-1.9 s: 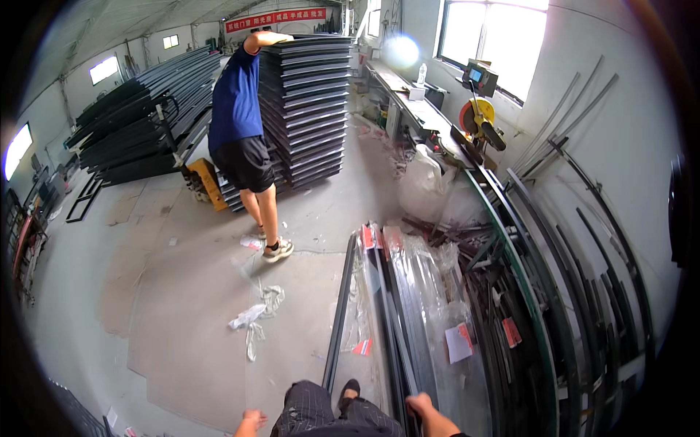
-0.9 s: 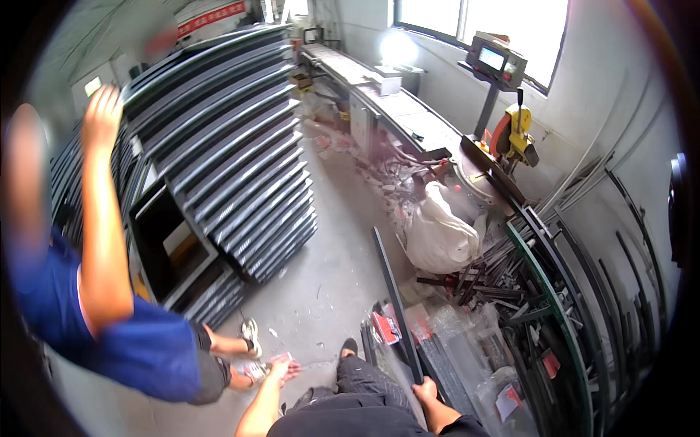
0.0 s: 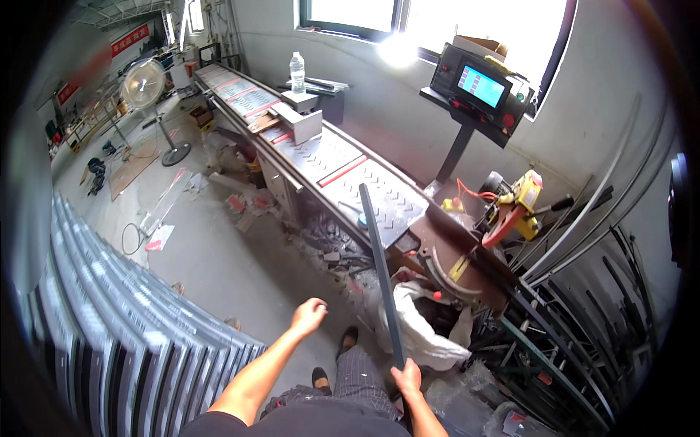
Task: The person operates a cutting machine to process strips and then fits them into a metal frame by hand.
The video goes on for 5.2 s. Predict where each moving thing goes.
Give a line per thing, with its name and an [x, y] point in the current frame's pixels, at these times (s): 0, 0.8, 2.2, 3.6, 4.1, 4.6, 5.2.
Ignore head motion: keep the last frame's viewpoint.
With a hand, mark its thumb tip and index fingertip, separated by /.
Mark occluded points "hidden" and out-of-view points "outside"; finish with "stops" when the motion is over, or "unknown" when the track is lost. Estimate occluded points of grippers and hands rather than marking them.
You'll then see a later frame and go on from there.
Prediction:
long dark grey strip: [393, 322] [372, 153] [389, 166] [389, 177] [390, 175] [383, 172] [383, 172]
left hand: [321, 308]/[323, 306] [364, 201]/[368, 194] [327, 181]/[331, 173] [382, 211]/[382, 211] [358, 197]/[369, 184] [329, 191]/[332, 176] [319, 198]/[319, 188]
right hand: [393, 367]/[403, 364] [375, 222]/[383, 215] [395, 211]/[395, 211] [426, 225]/[430, 223] [479, 120]/[485, 106] [474, 109]/[477, 97] [470, 108]/[473, 93]

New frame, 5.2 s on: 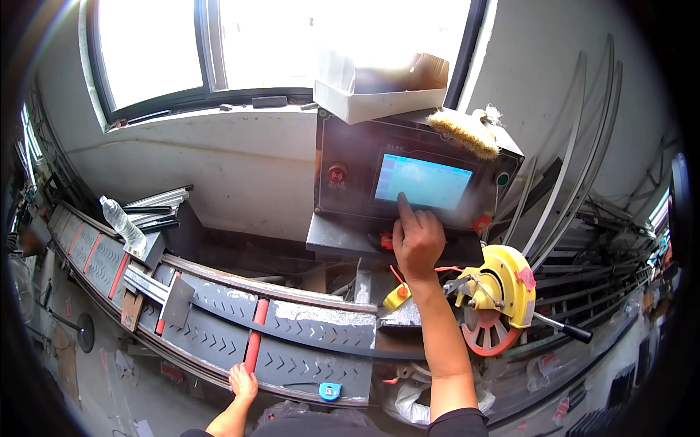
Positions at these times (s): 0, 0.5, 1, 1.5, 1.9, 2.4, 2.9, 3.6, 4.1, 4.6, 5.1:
long dark grey strip: [310, 345] [310, 345] [310, 345] [310, 345] [310, 345] [310, 345] [310, 345] [300, 342] [301, 344] [286, 333] [256, 306]
left hand: [252, 375]/[243, 365] [248, 376]/[240, 369] [246, 378]/[240, 372] [248, 377]/[241, 372] [248, 377]/[242, 371] [243, 377]/[238, 372] [244, 372]/[239, 367] [291, 348]/[287, 338] [331, 348]/[331, 347] [303, 340]/[303, 338] [272, 310]/[270, 312]
right hand: [403, 220]/[404, 193] [409, 219]/[411, 194] [406, 210]/[412, 182] [406, 221]/[406, 189] [407, 219]/[408, 190] [432, 231]/[433, 209] [441, 228]/[442, 210] [453, 250]/[452, 240] [401, 372]/[398, 369] [396, 362]/[393, 360] [385, 361]/[385, 361]

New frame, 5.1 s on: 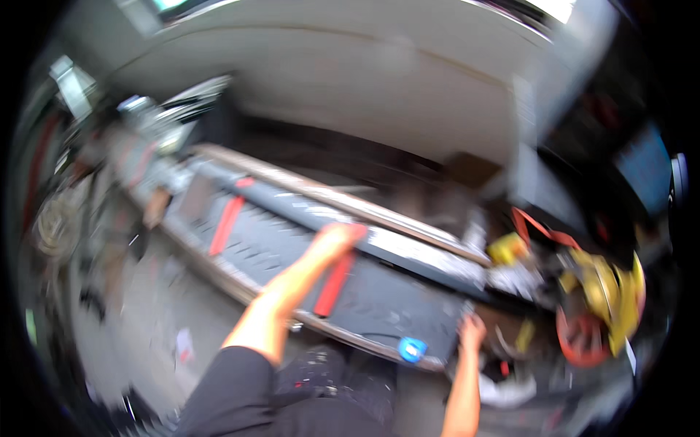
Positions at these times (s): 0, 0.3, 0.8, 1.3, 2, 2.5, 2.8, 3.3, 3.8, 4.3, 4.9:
long dark grey strip: [345, 237] [438, 272] [466, 283] [502, 293] [515, 300] [503, 307] [505, 308] [513, 311] stops
yellow mitre saw head with handle: [602, 300] [602, 300] [602, 300] [602, 300] [602, 300] [606, 287] [582, 302] [557, 310] stops
left hand: [359, 237]/[354, 238] [324, 236]/[332, 227] [321, 233]/[323, 226] [447, 280]/[449, 273] [454, 286]/[458, 276] [456, 281]/[459, 274] stops
right hand: [468, 316]/[467, 315] [476, 295]/[467, 299] [479, 283]/[474, 288] [483, 287]/[477, 291] [495, 291]/[487, 297] unknown

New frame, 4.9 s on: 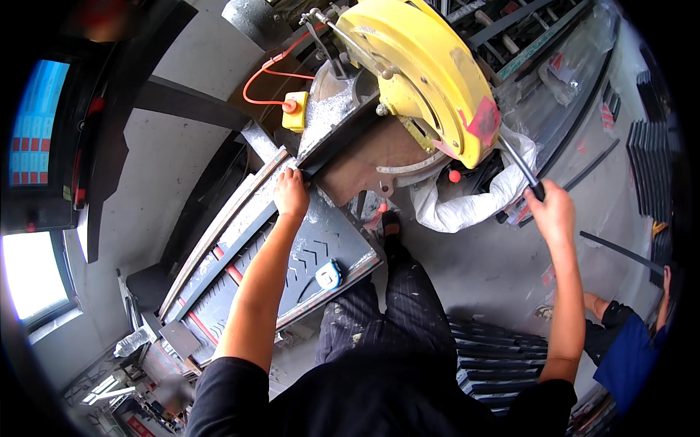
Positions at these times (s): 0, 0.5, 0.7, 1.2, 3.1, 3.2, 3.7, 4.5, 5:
long dark grey strip: [273, 205] [278, 203] [276, 204] [282, 205] [600, 212] [613, 209] [653, 184] hidden hidden
yellow mitre saw head with handle: [429, 79] [431, 89] [428, 86] [409, 15] [641, 106] hidden hidden hidden hidden
left hand: [306, 185]/[298, 179] [309, 185]/[302, 179] [309, 185]/[301, 180] [309, 184]/[302, 179] [597, 223]/[591, 208] [612, 217]/[606, 203] [653, 189]/[649, 179] unknown
right hand: [530, 191]/[540, 192] [512, 191]/[521, 193] [513, 191]/[523, 194] [597, 24]/[620, 48] [595, 263]/[591, 261] [604, 259]/[601, 258] [604, 263]/[601, 265] [643, 171]/[643, 175] [649, 134]/[648, 136]

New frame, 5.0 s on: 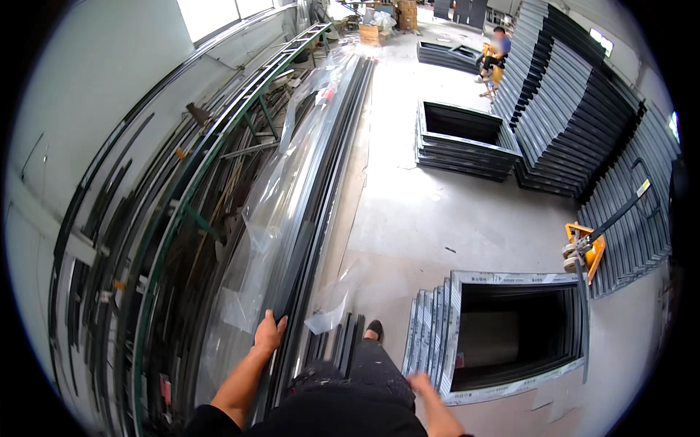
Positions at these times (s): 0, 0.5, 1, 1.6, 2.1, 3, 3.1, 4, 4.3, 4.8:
long dark grey strip: [277, 311] [284, 240] [325, 97] [334, 85] [346, 53] [364, 37] [368, 34] [384, 26] [391, 20] [404, 19]
left hand: [288, 315]/[273, 314] [289, 240]/[277, 246] [332, 99]/[325, 102] [337, 83]/[329, 88] [349, 53]/[344, 55] [367, 36]/[362, 39] [370, 34]/[365, 36] [388, 26]/[385, 27] [393, 20]/[390, 21] [406, 19]/[403, 20]
right hand: [409, 376]/[409, 379] [411, 181]/[411, 185] [423, 193]/[425, 198] [406, 82]/[406, 83] [405, 93]/[405, 95] [409, 59]/[410, 60] [409, 56]/[409, 57] [424, 43]/[424, 43] [421, 44]/[421, 44] [434, 21]/[433, 22]

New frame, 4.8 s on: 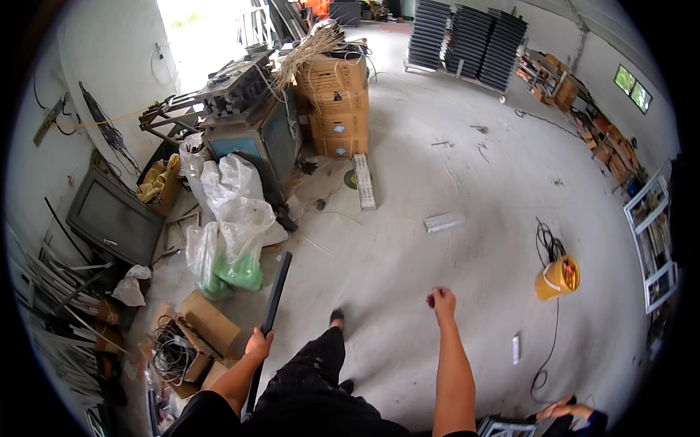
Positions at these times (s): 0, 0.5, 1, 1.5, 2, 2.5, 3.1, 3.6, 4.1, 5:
long dark grey strip: [266, 328] [336, 185] [398, 93] [410, 55] [405, 15] [397, 22] [396, 19] [374, 14] [355, 17] [318, 12]
long dark grey strip: hidden hidden hidden hidden hidden hidden hidden hidden [349, 13] [294, 10]
left hand: [273, 332]/[260, 334] [346, 182]/[334, 189] [404, 93]/[394, 95] [412, 54]/[406, 57] [407, 15]/[408, 18] [396, 15]/[399, 18] [398, 15]/[397, 18] [377, 13]/[376, 15] [354, 13]/[353, 15] [296, 10]/[295, 11]
right hand: [436, 293]/[432, 298] [432, 324]/[431, 330] [466, 181]/[467, 184] [456, 149]/[457, 152] [455, 101]/[456, 104] [416, 35]/[415, 36] [404, 27]/[405, 28] [381, 19]/[381, 21] [361, 19]/[362, 20] [318, 14]/[318, 13]

